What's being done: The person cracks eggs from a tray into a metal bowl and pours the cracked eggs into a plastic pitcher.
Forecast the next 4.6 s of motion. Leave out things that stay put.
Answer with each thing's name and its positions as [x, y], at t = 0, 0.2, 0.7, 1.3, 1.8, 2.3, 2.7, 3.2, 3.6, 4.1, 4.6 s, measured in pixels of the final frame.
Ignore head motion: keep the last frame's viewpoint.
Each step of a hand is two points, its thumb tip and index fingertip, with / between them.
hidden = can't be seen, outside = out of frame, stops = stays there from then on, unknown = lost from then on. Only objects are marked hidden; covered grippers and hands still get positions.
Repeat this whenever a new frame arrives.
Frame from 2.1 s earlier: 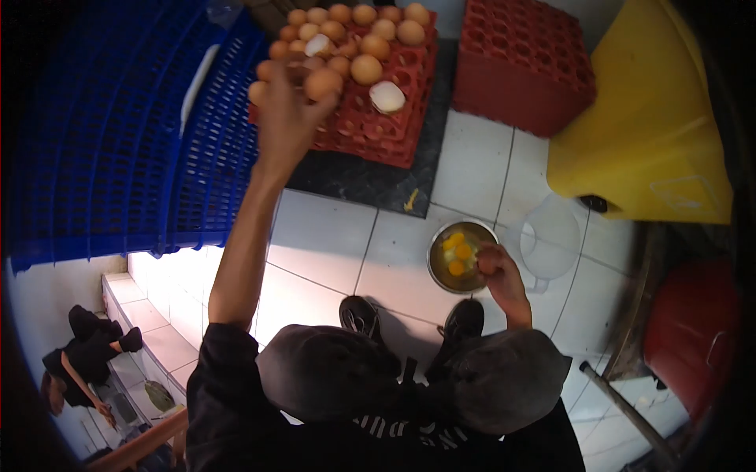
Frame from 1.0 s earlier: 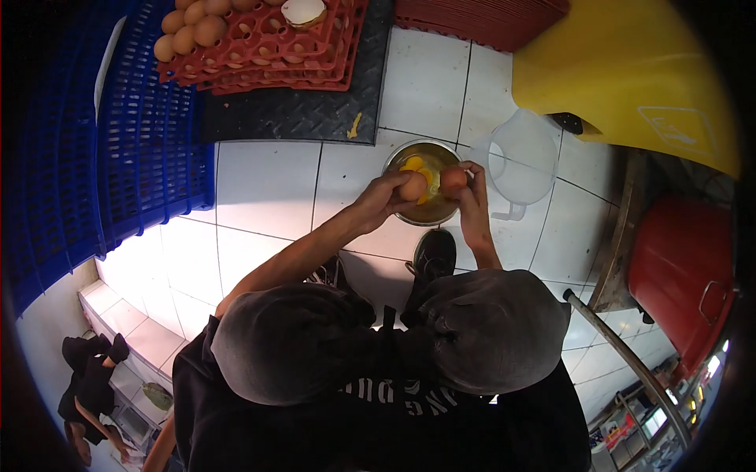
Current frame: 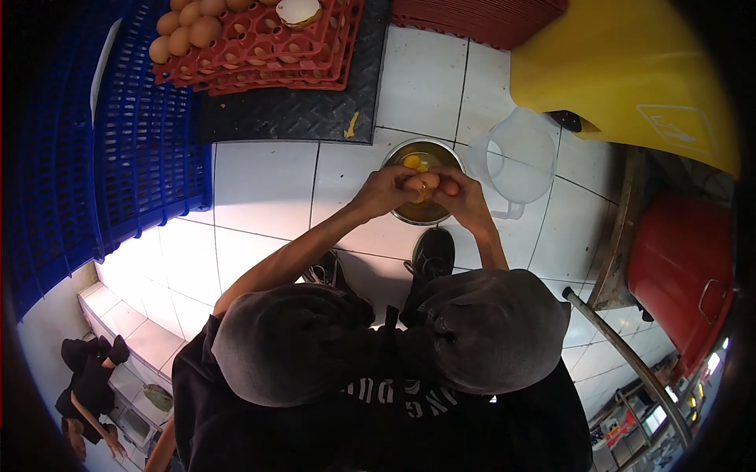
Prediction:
dark brown egg: [449, 185] [453, 187] [448, 201] [449, 197] [447, 202] [447, 200] [461, 187] [443, 184] [428, 184] [442, 197] [444, 193]
brown egg: [422, 183] [422, 182] [422, 182] [375, 122] [257, 19] stops
brown egg: [204, 31] [204, 31] [204, 31] [204, 31] [204, 31] [207, 32] [178, 32] [401, 174] [408, 181] [416, 185] [420, 187]
left hand: [418, 196]/[415, 175] [412, 199]/[413, 174] [417, 199]/[414, 167] [372, 148]/[358, 98] [221, 27]/[200, 1] [207, 25]/[193, 13] [178, 28]/[157, 26] [396, 166]/[403, 160] [405, 169]/[416, 168] [417, 184]/[423, 175] [424, 201]/[428, 184]
right hand: [434, 194]/[431, 173] [447, 188]/[445, 168] [442, 189]/[436, 173] [446, 185]/[436, 160] [445, 186]/[436, 160] [446, 182]/[438, 159] [472, 179]/[459, 162] [430, 193]/[449, 164] [422, 199]/[438, 172] [429, 194]/[430, 175] [427, 200]/[426, 179]

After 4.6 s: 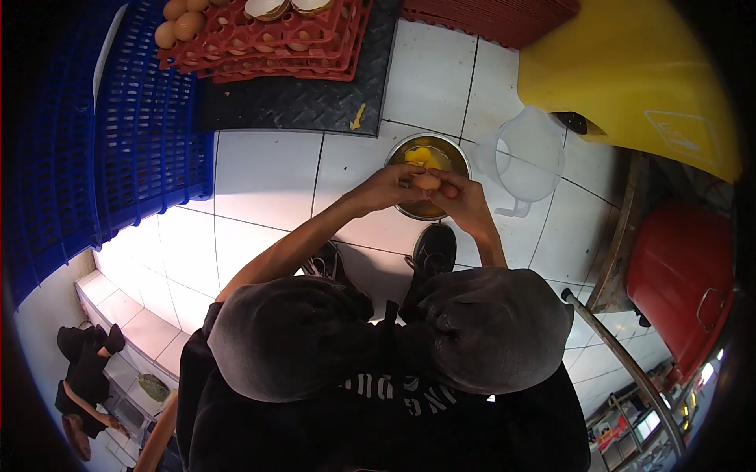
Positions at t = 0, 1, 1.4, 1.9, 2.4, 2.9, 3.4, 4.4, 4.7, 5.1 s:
dark brown egg: [449, 189] [459, 184] [443, 202] [446, 204] [445, 203] [443, 203] [448, 174] [454, 182] [447, 194] [447, 191]
brown egg: [425, 182] [428, 173] [431, 174] [398, 142] [237, 9] stops
brown egg: [188, 26] [188, 26] [188, 26] [188, 26] [188, 26] [189, 24] [344, 165] [414, 178] [420, 183] [424, 180]
left hand: [429, 196]/[433, 179] [406, 191]/[413, 167] [426, 194]/[427, 159] [396, 168]/[384, 122] [221, 17]/outside [198, 18]/[174, 17] [337, 164]/[341, 139] [414, 167]/[422, 167] [427, 194]/[431, 175] [424, 194]/[420, 175]
right hand: [432, 195]/[431, 174] [450, 186]/[453, 162] [442, 185]/[430, 173] [445, 188]/[429, 164] [445, 190]/[431, 162] [443, 188]/[431, 162] [444, 179]/[448, 159] [457, 176]/[457, 161] [428, 194]/[427, 174] [429, 195]/[431, 175]

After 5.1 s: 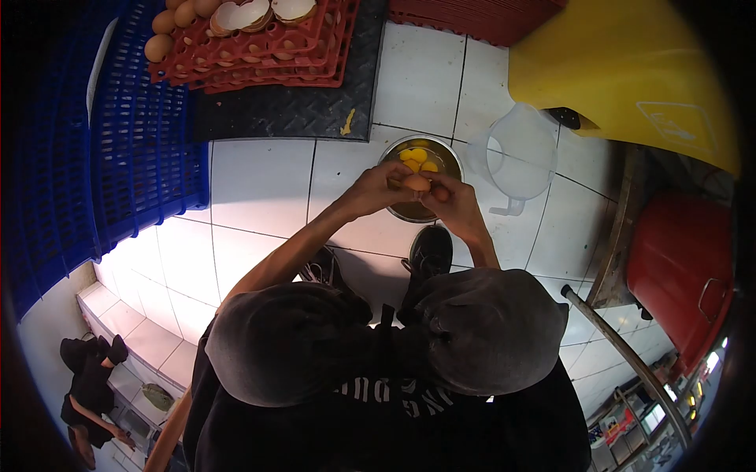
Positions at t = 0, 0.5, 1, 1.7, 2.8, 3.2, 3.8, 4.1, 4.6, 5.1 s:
dark brown egg: [439, 192] [443, 191] [454, 186] [450, 188] [446, 173] [429, 183] [457, 170] [445, 178] [454, 170] [438, 195]
brown egg: [416, 183] [416, 182] [417, 178] [235, 75] [197, 31] stops
brown egg: [158, 48] [158, 48] [158, 48] [158, 48] [288, 134] [407, 176] [407, 181] [406, 181] [406, 183] [411, 188]
left hand: [416, 197]/[412, 178] [411, 194]/[411, 167] [404, 197]/[407, 165] [256, 89]/[211, 62] [264, 129]/[283, 103] [401, 165]/[414, 160] [402, 169]/[413, 166] [403, 167]/[412, 166] [405, 168]/[413, 168] [418, 184]/[422, 179]
right hand: [421, 198]/[423, 177] [430, 197]/[431, 174] [437, 188]/[441, 167] [438, 181]/[447, 151] [443, 182]/[447, 158] [423, 194]/[441, 164] [458, 173]/[460, 152] [448, 179]/[444, 159] [452, 175]/[452, 158] [420, 197]/[419, 176]

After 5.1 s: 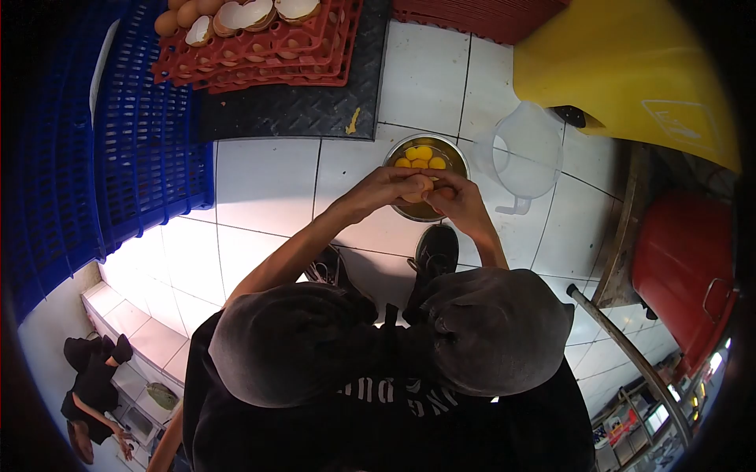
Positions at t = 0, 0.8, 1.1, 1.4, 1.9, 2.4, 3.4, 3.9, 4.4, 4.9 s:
dark brown egg: [444, 194] [449, 187] [458, 185] [452, 192] [442, 206] [439, 202] [462, 169] [446, 184] stops
brown egg: [417, 186] [422, 179] [426, 177] [430, 173] [416, 176] [164, 38] [175, 41] stops
brown egg: [165, 24] [165, 24] [165, 24] [165, 24] [165, 24] [165, 24] [269, 118] [411, 178] [413, 183] [421, 181]
left hand: [424, 183]/[428, 178] [420, 192]/[418, 172] [409, 193]/[412, 169] [418, 191]/[419, 160] [419, 199]/[415, 153] [174, 42]/[143, 29] [281, 128]/[253, 81] [404, 167]/[417, 167] [413, 175]/[420, 168] [423, 197]/[415, 171]
right hand: [426, 196]/[424, 175] [433, 191]/[435, 170] [453, 185]/[453, 162] [445, 183]/[444, 164] [440, 186]/[430, 159] [437, 183]/[432, 153] [465, 175]/[460, 152] [430, 201]/[445, 167] [446, 182]/[451, 163] [429, 195]/[429, 175]

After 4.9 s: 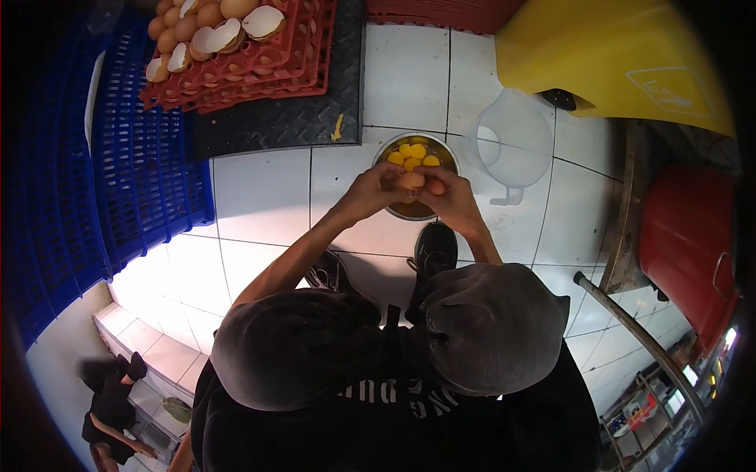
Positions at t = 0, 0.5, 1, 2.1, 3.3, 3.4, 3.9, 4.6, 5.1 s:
dark brown egg: [435, 185] [440, 184] [450, 177] [432, 197] [450, 165] [442, 166] [434, 185] [436, 190] [430, 188]
brown egg: [409, 181] [411, 179] [414, 172] [124, 76] [141, 80] stops
brown egg: [167, 40] [167, 40] [167, 40] [167, 40] [212, 120] [337, 161] [400, 177] [408, 184] [409, 182]
left hand: [411, 196]/[403, 171] [407, 194]/[404, 171] [397, 196]/[395, 164] [138, 64]/[118, 72] [215, 135]/[201, 84] [332, 175]/[326, 118] [394, 173]/[404, 167] [405, 180]/[415, 175] [412, 198]/[407, 171]
right hand: [417, 194]/[416, 174] [423, 190]/[423, 169] [440, 178]/[443, 155] [427, 178]/[419, 156] [446, 174]/[449, 150] [437, 173]/[444, 149] [419, 197]/[430, 168] [416, 193]/[416, 172] [412, 194]/[417, 170]

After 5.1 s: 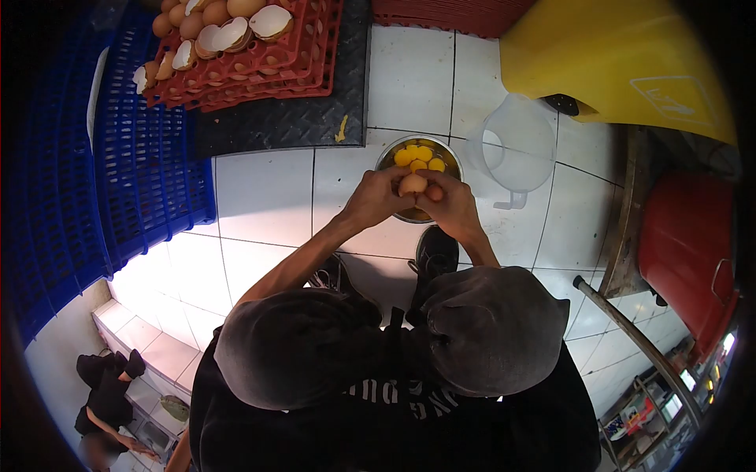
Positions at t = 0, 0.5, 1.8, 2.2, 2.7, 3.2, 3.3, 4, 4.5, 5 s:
metal bowl: [418, 178] [418, 178] [418, 178] [418, 178] [419, 178] [420, 176] [421, 178] [504, 181] [590, 173] [586, 162]
dark brown egg: [433, 191] [435, 190] [436, 201] [443, 202] [460, 220] [459, 211] [462, 215] [551, 252] [620, 237] hidden
brown egg: [412, 185] [413, 183] [416, 179] [406, 170] [139, 35] hidden hidden hidden hidden hidden
left hand: [415, 201]/[411, 173] [411, 197]/[410, 170] [417, 202]/[422, 163] [400, 195]/[403, 145] [153, 35]/[136, 31] [159, 22]/[157, 26] [157, 23]/[156, 26] [159, 0]/outside [166, 3]/outside [170, 0]/[166, 1]
right hand: [416, 197]/[421, 173] [423, 196]/[422, 170] [435, 191]/[425, 166] [451, 177]/[428, 172] [445, 198]/[448, 205] [446, 194]/[449, 201] [449, 196]/[451, 202] [544, 222]/[541, 226] [622, 203]/[619, 214] [624, 170]/[635, 176]

